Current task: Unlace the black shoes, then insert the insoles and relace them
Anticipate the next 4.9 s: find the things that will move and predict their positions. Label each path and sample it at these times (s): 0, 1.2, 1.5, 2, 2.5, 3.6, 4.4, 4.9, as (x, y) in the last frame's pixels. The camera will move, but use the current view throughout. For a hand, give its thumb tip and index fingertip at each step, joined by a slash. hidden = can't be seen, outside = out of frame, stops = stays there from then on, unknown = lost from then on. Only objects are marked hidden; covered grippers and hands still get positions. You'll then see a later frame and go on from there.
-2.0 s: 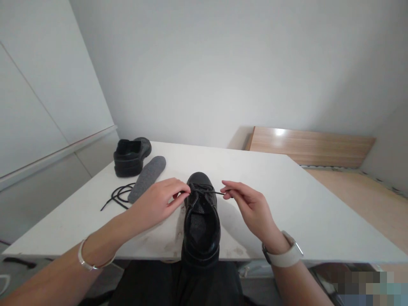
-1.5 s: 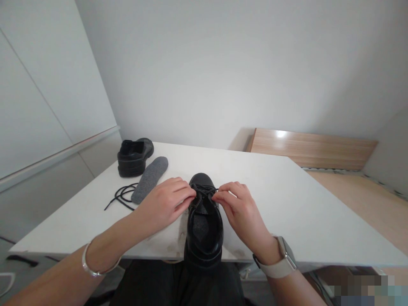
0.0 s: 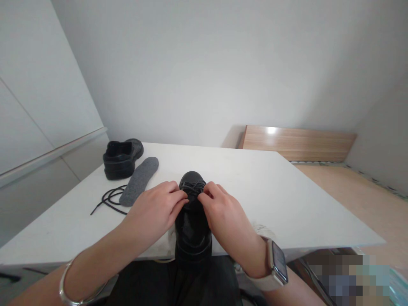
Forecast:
black leather shoe: (193, 219) (178, 205) (179, 204) (179, 205) (179, 204) (186, 202) (186, 196) (186, 197)
black shoelace: (193, 191) (188, 168) (192, 172) (192, 173) (188, 174) (194, 171) stops
left hand: (185, 198)/(185, 201) (190, 158)/(191, 162) (192, 168)/(195, 169) (190, 170)/(188, 184) (185, 178)/(188, 174) (190, 169)/(195, 169) (187, 176)/(188, 176) (193, 173)/(194, 171)
right hand: (205, 202)/(198, 206) (189, 159)/(186, 161) (189, 160)/(187, 160) (191, 164)/(192, 169) (189, 169)/(187, 175) (193, 164)/(194, 167) (203, 165)/(202, 165) (192, 173)/(194, 173)

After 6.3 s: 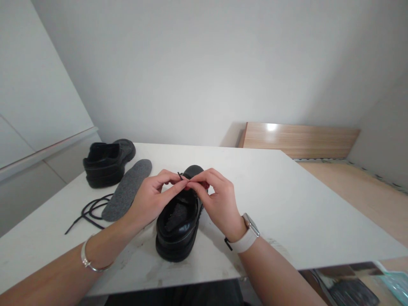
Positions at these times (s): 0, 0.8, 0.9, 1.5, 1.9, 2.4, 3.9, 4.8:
black leather shoe: (179, 215) (179, 216) (180, 216) (180, 216) (179, 215) (179, 215) (252, 171) (253, 171)
black leather shoe: (108, 163) (108, 163) (108, 163) (108, 163) (108, 163) (108, 163) (108, 163) (113, 155)
black shoelace: (186, 179) (187, 186) (188, 187) (188, 184) (184, 184) (184, 186) (247, 157) (247, 157)
left hand: (187, 183)/(187, 187) (183, 189)/(184, 187) (181, 188)/(183, 189) (185, 183)/(189, 189) (184, 186)/(187, 186) (175, 190)/(181, 191) (146, 166)/(144, 159) (117, 150)/(110, 148)
right hand: (190, 183)/(190, 187) (194, 183)/(185, 184) (193, 183)/(185, 183) (190, 184)/(186, 183) (191, 188)/(188, 187) (193, 190)/(190, 189) (261, 157)/(259, 155) (232, 165)/(227, 167)

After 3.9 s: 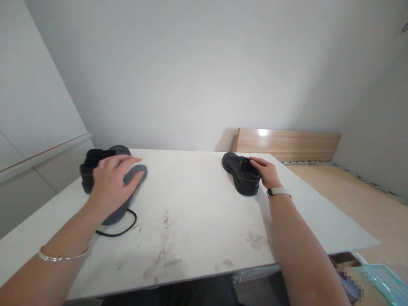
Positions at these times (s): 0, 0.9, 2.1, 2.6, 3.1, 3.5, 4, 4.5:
black leather shoe: (98, 163) (112, 160) (181, 204) (181, 204) (181, 204) (181, 204) (178, 211) (193, 222)
gray insole: (126, 198) (126, 198) (126, 198) (131, 193) (153, 160) (204, 165) (188, 177) (197, 202)
left hand: (143, 170)/(140, 163) (114, 155)/(107, 154) unknown
right hand: (250, 160)/(249, 159) (222, 168)/(218, 169) (215, 172)/(212, 176) (213, 174)/(210, 179) (210, 174)/(208, 174) (188, 183)/(202, 177) (201, 200)/(194, 200) (216, 222)/(214, 226)

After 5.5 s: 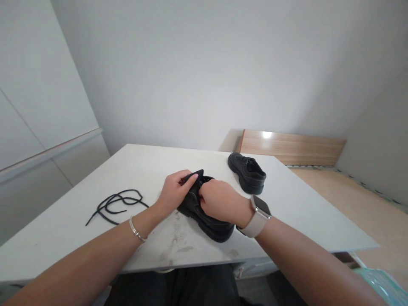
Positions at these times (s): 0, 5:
black leather shoe: (203, 212) (192, 217)
left hand: (198, 176)/(193, 186) (194, 172)/(194, 177)
right hand: (204, 196)/(204, 200) (188, 218)/(186, 210)

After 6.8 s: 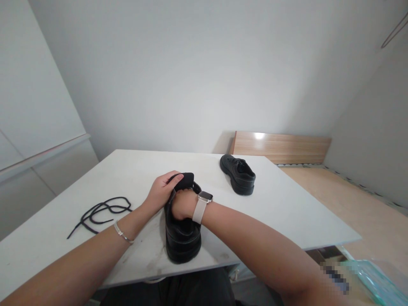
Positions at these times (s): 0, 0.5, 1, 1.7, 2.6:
black shoelace: (100, 214) (100, 214) (100, 214) (100, 214) (130, 245)
left hand: (183, 176)/(185, 181) (183, 175)/(184, 182) (185, 184)/(186, 191) (130, 206)/(135, 189) (134, 210)/(144, 209)

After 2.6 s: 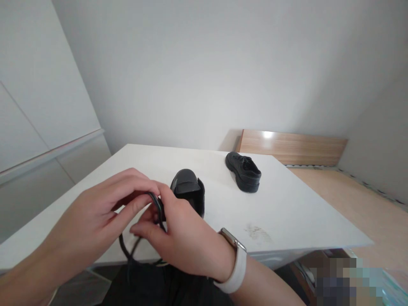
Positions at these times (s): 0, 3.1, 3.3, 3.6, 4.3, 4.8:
black shoelace: (142, 228) (153, 160) (160, 165) (171, 177) (185, 174) (186, 176)
right hand: (132, 227)/(139, 199) (267, 169)/(274, 155) (250, 151)/(256, 138) (233, 147)/(229, 153) (215, 162)/(212, 163) (203, 172)/(203, 174)

